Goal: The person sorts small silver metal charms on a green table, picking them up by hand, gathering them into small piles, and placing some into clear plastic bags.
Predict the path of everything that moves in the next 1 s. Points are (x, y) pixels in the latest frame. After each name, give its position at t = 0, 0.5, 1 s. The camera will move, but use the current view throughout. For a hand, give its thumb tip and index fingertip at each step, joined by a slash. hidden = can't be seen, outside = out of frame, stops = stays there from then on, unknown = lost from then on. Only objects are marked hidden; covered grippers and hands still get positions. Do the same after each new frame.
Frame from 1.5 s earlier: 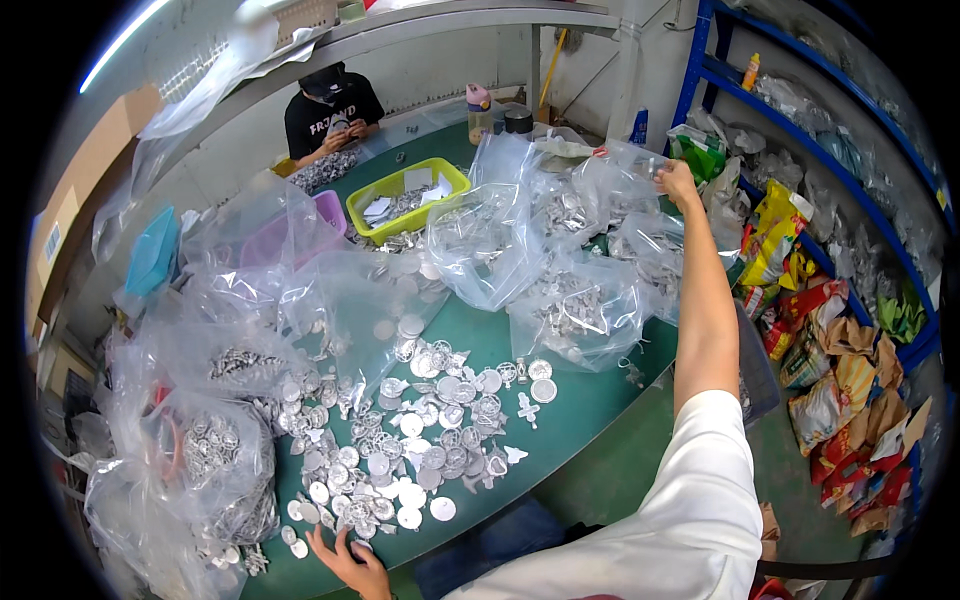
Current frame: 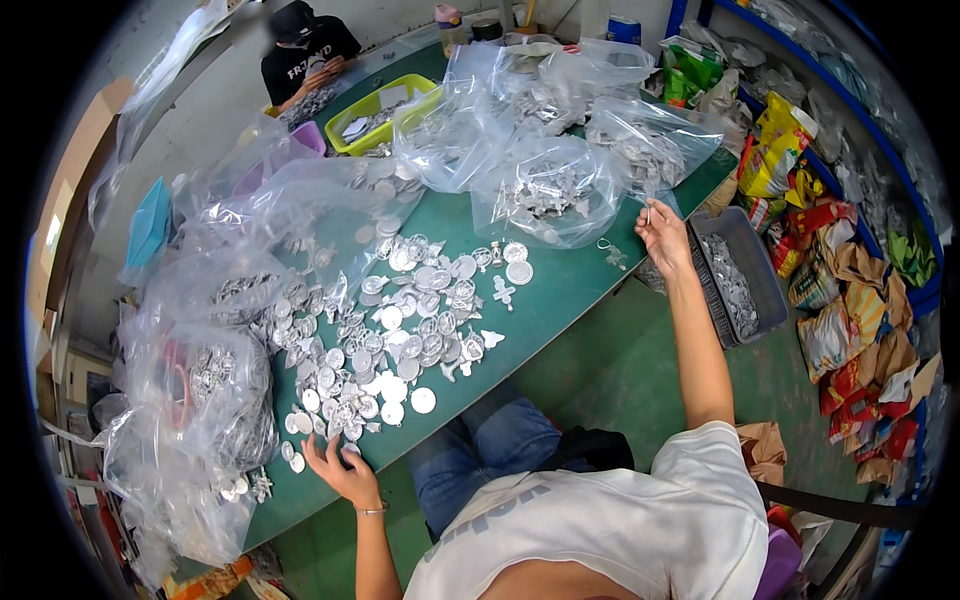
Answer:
right hand: (647, 209)/(643, 202) (617, 218)/(611, 211) (569, 244)/(584, 235)

